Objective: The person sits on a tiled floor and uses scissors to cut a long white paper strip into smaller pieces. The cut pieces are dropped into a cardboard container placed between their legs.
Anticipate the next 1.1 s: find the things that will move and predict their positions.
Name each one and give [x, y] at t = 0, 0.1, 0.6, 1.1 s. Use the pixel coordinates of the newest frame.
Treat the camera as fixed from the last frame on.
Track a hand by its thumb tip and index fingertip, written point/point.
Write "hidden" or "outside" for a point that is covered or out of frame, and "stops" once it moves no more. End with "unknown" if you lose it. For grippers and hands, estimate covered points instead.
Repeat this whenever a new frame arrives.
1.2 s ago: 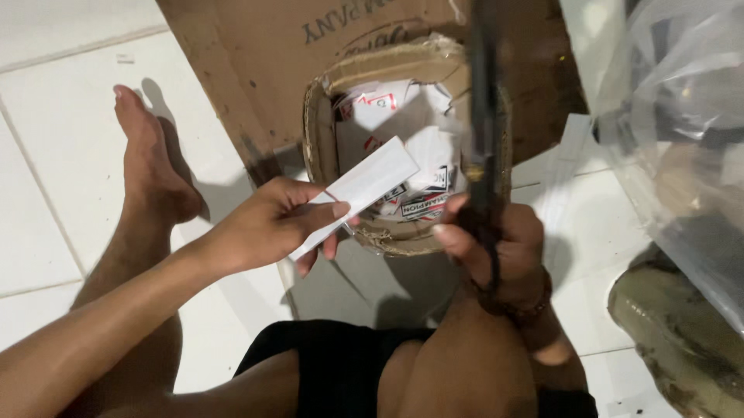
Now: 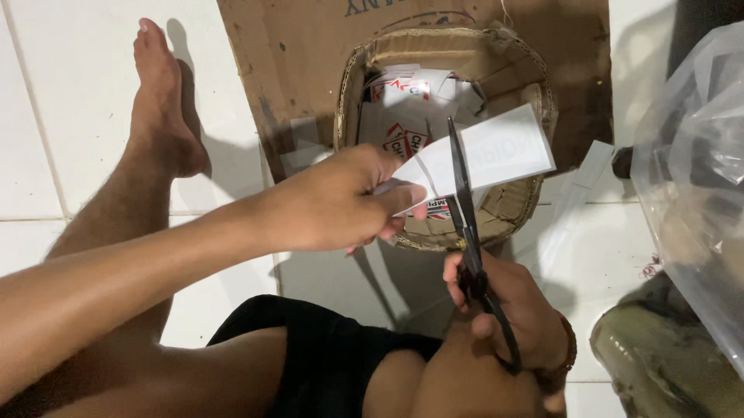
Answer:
black scissors: [471, 238] [469, 236] [445, 244] [444, 243]
long white paper strip: [465, 163] [464, 161] [435, 170] [432, 170]
left hand: [423, 195]/[419, 234] [423, 197]/[414, 235] [403, 202]/[410, 240] [404, 205]/[406, 241]
right hand: [485, 329]/[451, 294] [484, 327]/[447, 289] [462, 329]/[437, 290] [461, 332]/[444, 299]

